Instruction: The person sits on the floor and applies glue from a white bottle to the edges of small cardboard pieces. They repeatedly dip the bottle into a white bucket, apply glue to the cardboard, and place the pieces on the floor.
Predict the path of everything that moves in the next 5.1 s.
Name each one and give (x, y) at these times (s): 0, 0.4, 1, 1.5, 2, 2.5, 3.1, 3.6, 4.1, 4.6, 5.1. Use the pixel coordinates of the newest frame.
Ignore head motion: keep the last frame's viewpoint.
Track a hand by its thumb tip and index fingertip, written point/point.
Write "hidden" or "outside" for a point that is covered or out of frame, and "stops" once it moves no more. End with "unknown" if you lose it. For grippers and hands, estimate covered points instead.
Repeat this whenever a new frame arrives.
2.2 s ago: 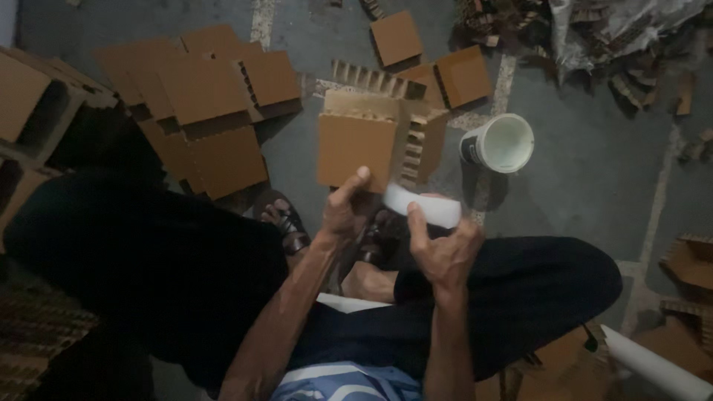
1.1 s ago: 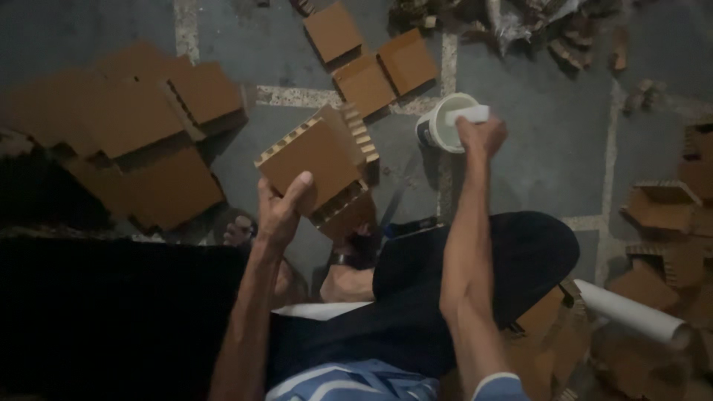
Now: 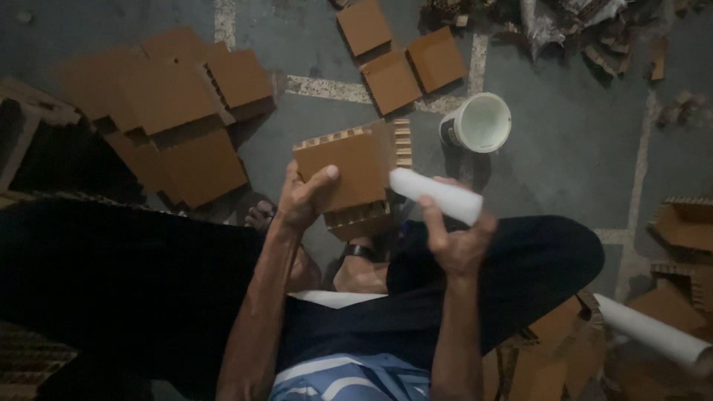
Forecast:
white foam glue applicator: (436, 195) (434, 144) (436, 150) (424, 210) (418, 191) (531, 193) (501, 124) (504, 125) (364, 163) (344, 163) (338, 141)
three-panel honeycomb cardboard piece: (351, 178) (354, 191) (359, 191) (346, 191) (343, 189) (340, 131) (341, 150) (330, 138) (331, 131) stops
left hand: (331, 172)/(340, 153) (337, 180)/(339, 160) (344, 186)/(350, 172) (322, 169)/(332, 151) (323, 169)/(334, 152) (281, 136)/(297, 122) (306, 180)/(279, 184) (306, 178)/(286, 186) (315, 175)/(300, 180) stops
right hand: (427, 200)/(468, 189) (423, 155)/(436, 136) (427, 160)/(437, 141) (415, 211)/(424, 194) (407, 198)/(418, 181) (524, 192)/(529, 185) (493, 125)/(512, 125) (501, 125)/(514, 125) (360, 164)/(374, 168) (337, 164)/(347, 155) (331, 144)/(341, 143)

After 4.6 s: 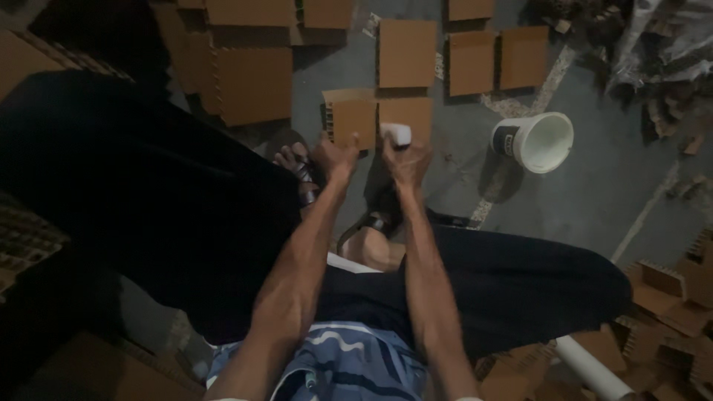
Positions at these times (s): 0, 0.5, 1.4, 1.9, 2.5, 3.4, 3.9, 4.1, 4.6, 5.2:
white foam glue applicator: (396, 134) (394, 108) (400, 114) (547, 132) (577, 141) (409, 112) (405, 81) (411, 53) (406, 79) (432, 94)
three-panel honeycomb cardboard piece: (388, 95) (384, 94) (390, 95) (394, 111) (392, 121) (392, 116) (391, 118) (391, 118) (391, 118) (383, 112)
left hand: (356, 135)/(334, 133) (354, 135)/(337, 135) (357, 135)/(338, 136) (361, 149)/(347, 143) (359, 152)/(343, 147) (359, 145)/(340, 141) (361, 144)/(345, 147) (362, 145)/(345, 146) (362, 142)/(344, 142) (353, 108)/(343, 91)
right hand: (388, 131)/(401, 126) (386, 108)/(396, 110) (389, 114)/(403, 108) (537, 125)/(552, 129) (570, 136)/(579, 146) (400, 112)/(411, 114) (398, 78)/(408, 82) (401, 52)/(413, 59) (398, 82)/(411, 88) (421, 96)/(435, 92)

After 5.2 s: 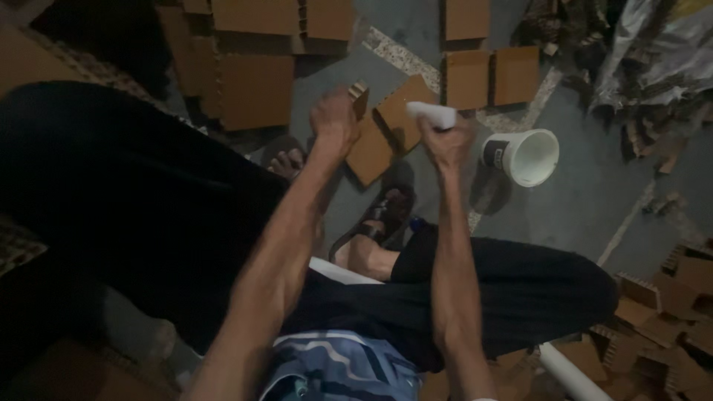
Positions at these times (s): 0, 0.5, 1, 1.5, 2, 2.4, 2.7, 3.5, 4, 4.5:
white foam glue applicator: (431, 114) (397, 111) (402, 157) (410, 118) (409, 121) (410, 163) (455, 175) (541, 186) (569, 195) (536, 172)
three-panel honeycomb cardboard piece: (379, 126) (379, 125) (379, 132) (383, 125) (385, 121) (378, 132) (390, 126) outside stops
three-panel honeycomb cardboard piece: (272, 46) (272, 46) (272, 46) (272, 46) (272, 46) (272, 46) (272, 46) (258, 19) (265, 27) (301, 49)
left hand: (350, 120)/(340, 103) (355, 107)/(348, 86) (362, 97)/(353, 81) (368, 106)/(354, 80) (368, 103)/(356, 84) (370, 95)/(356, 87) (389, 91)/(383, 68) (301, 25)/outside (286, 22)/outside (316, 27)/(320, 21)
right hand: (421, 115)/(433, 112) (386, 114)/(399, 124) (392, 163)/(405, 159) (396, 121)/(415, 141) (396, 125)/(411, 127) (403, 166)/(417, 168) (446, 182)/(463, 183) (534, 177)/(543, 186) (562, 187)/(573, 193) (531, 174)/(541, 175)

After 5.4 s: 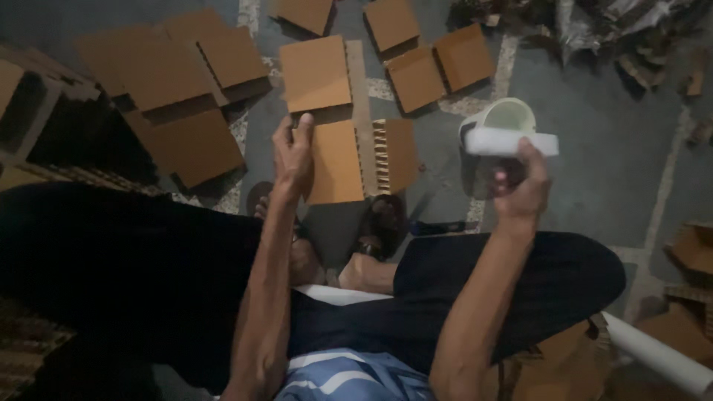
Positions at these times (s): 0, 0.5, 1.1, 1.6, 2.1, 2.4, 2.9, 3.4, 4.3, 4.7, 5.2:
white foam glue applicator: (511, 143) (410, 204) (413, 179) (422, 139) (428, 145) (416, 206) (544, 133) (556, 128) (435, 157) (445, 133) (466, 108)
three-panel honeycomb cardboard piece: (343, 123) (341, 124) (343, 125) (350, 127) (359, 133) (355, 125) (368, 148) (366, 146) (365, 170) (367, 176) (371, 180)
left hand: (305, 117)/(309, 117) (315, 120)/(320, 109) (312, 121)/(320, 109) (319, 123)/(324, 113) (330, 128)/(338, 119) (322, 124)/(328, 115) (341, 147)/(319, 95) (332, 121)/(318, 92) (346, 142)/(338, 113) (347, 146)/(343, 117) (348, 147)/(349, 120)
right hand: (527, 141)/(513, 140) (402, 206)/(411, 201) (404, 182)/(415, 171) (411, 147)/(424, 130) (415, 147)/(428, 133) (407, 207)/(415, 194) (539, 133)/(555, 138) (551, 127)/(562, 130) (423, 151)/(440, 140) (430, 143)/(447, 139) (454, 112)/(467, 111)

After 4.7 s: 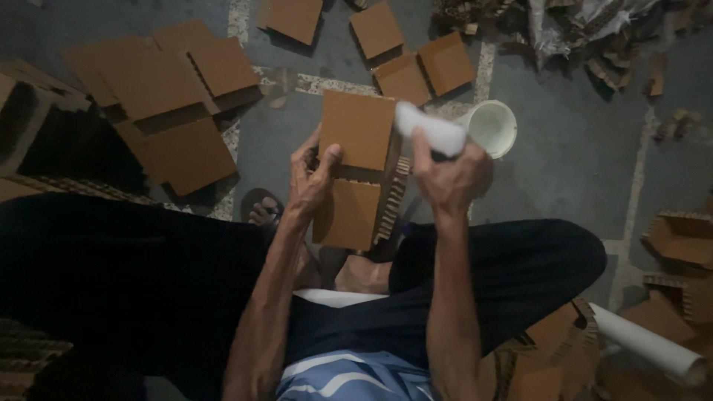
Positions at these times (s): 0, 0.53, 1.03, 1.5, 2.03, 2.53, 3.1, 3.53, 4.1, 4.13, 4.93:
white foam glue applicator: (430, 128) (448, 103) (458, 106) (436, 154) (436, 170) (418, 203) (516, 157) (502, 126) (515, 134) (519, 134) (424, 96)
three-panel honeycomb cardboard piece: (358, 173) (361, 175) (362, 176) (359, 175) (360, 173) (358, 169) (330, 140) (342, 131) (357, 114) (358, 114) (359, 122)
left hand: (337, 145)/(331, 118) (337, 146)/(337, 120) (340, 145)/(341, 121) (339, 148)/(340, 122) (341, 149)/(342, 124) (336, 146)/(339, 121) (286, 128)/(301, 115) (273, 131)/(292, 114) (325, 144)/(335, 134) (327, 143)/(336, 135) (352, 161)/(367, 156)
right hand: (417, 138)/(433, 134) (438, 106)/(450, 105) (448, 110)/(459, 105) (427, 156)/(438, 150) (428, 171)/(436, 166) (411, 208)/(421, 198) (504, 163)/(511, 163) (493, 130)/(509, 135) (520, 130)/(514, 134) (525, 128)/(517, 130) (413, 104)/(424, 96)

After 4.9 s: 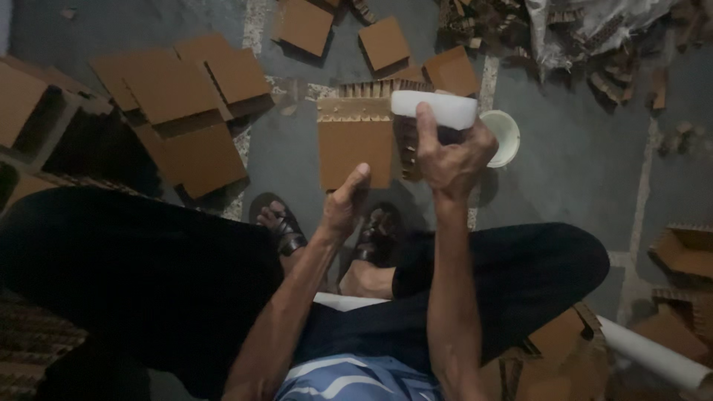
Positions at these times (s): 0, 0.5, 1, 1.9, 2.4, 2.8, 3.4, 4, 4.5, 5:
white foam glue applicator: (433, 108) (423, 194) (412, 180) (530, 147) (509, 135) (516, 136) (350, 177) (337, 137) (353, 180) (346, 156)
three-panel honeycomb cardboard piece: (370, 131) (376, 129) (360, 128) (349, 132) (321, 152) (334, 145) (334, 140) (329, 134) (333, 140) (336, 140)
left hand: (362, 169)/(376, 165) (352, 162)/(367, 153) (340, 159)/(353, 151) (322, 166)/(328, 158) (304, 187)/(256, 209) (317, 185)/(300, 189) stops
right hand: (423, 116)/(434, 108) (414, 196)/(422, 185) (402, 183)/(413, 174) (522, 151)/(519, 151) (499, 138)/(515, 138) (519, 134)/(524, 142) (343, 179)/(354, 175) (327, 139)/(339, 134) (345, 187)/(357, 182) (339, 163)/(349, 161)

